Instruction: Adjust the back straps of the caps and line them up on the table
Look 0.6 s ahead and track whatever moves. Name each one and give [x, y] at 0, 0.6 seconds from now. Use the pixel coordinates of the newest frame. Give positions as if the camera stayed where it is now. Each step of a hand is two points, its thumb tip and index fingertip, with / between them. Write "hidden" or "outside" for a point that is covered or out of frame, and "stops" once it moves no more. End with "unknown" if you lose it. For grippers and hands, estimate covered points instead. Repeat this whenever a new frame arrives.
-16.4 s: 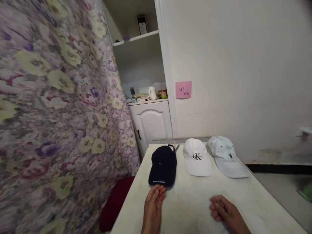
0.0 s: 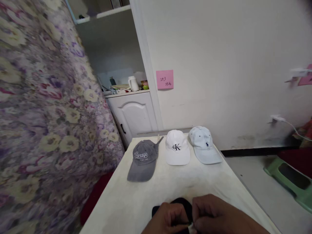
right hand: [199, 231]/[202, 229] outside/[195, 229]

